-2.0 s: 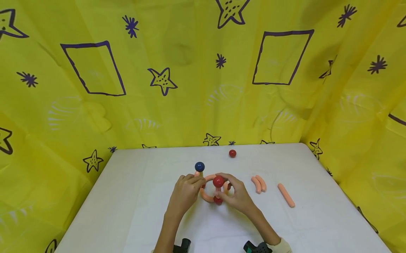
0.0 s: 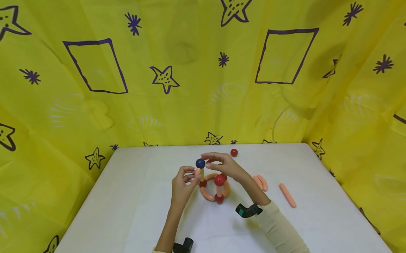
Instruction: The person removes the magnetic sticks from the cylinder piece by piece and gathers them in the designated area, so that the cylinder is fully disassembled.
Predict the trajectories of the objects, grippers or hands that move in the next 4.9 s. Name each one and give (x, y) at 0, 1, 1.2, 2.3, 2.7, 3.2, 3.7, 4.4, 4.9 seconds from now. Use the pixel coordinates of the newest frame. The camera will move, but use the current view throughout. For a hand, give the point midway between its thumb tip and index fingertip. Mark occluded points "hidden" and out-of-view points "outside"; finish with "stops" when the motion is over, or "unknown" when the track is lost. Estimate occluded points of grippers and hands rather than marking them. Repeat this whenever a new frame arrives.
curved pink magnetic stick: (197, 175) (199, 175) (199, 175) (187, 177) (169, 179) (154, 186) stops
left hand: (200, 174) (203, 176) (204, 175) (192, 171) (174, 175) (155, 187) (151, 188) (173, 178) (198, 177)

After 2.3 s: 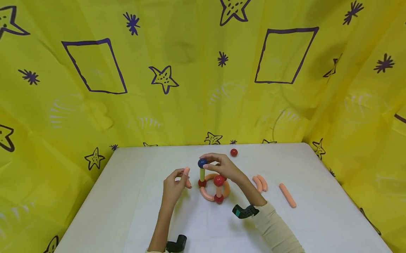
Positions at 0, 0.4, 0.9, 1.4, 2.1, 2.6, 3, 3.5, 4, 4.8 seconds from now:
curved pink magnetic stick: (187, 178) (168, 179) (153, 186) (152, 188) stops
left hand: (192, 171) (174, 175) (154, 187) (151, 188) (172, 178) (198, 178) (207, 174) stops

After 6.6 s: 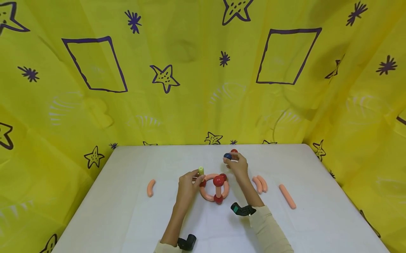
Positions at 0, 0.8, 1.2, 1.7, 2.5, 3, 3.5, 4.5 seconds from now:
blue magnetic ball: (228, 157) (241, 156) stops
left hand: (207, 175) (206, 174) (207, 174) (207, 175) (204, 171) (209, 172) (219, 186) (224, 193)
right hand: (230, 156) (244, 157) (245, 155) (246, 156) (248, 148) (231, 154) (222, 178) (220, 184)

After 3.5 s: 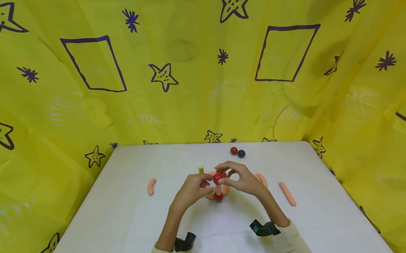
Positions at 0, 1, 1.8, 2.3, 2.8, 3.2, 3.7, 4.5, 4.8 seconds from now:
red magnetic ball: (218, 179) (219, 179) (219, 178) (221, 174) (228, 165) (233, 163) (235, 162) (236, 157) (236, 157)
left hand: (218, 184) (224, 191) stops
right hand: (222, 176) (219, 182) (219, 181) (222, 177) (229, 165) (235, 163) (238, 161) (240, 158) (239, 158)

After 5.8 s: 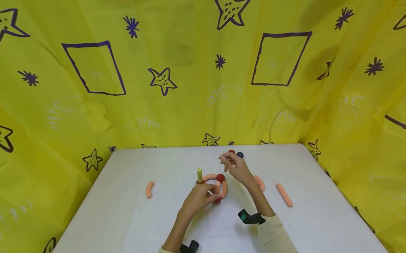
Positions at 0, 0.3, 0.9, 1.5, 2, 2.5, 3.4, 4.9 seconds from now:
straight pink magnetic stick: (218, 189) (217, 189) (219, 189) (224, 190) (224, 189) (223, 188) (224, 186) (266, 173)
right hand: (223, 160) (214, 181) (220, 191) (223, 195) (223, 197) (222, 196) (223, 192) (268, 169)

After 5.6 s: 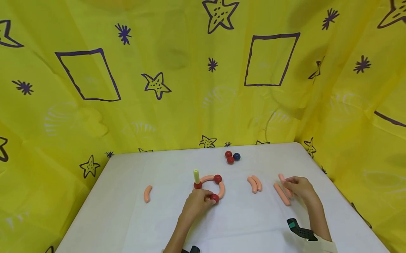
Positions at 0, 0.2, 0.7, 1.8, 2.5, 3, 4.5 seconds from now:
left hand: (217, 200) (217, 201) (217, 201) (217, 201) (216, 198) (209, 184) (200, 186)
right hand: (289, 182) (290, 187) (289, 188) (288, 188) (291, 177) (274, 171) (215, 199)

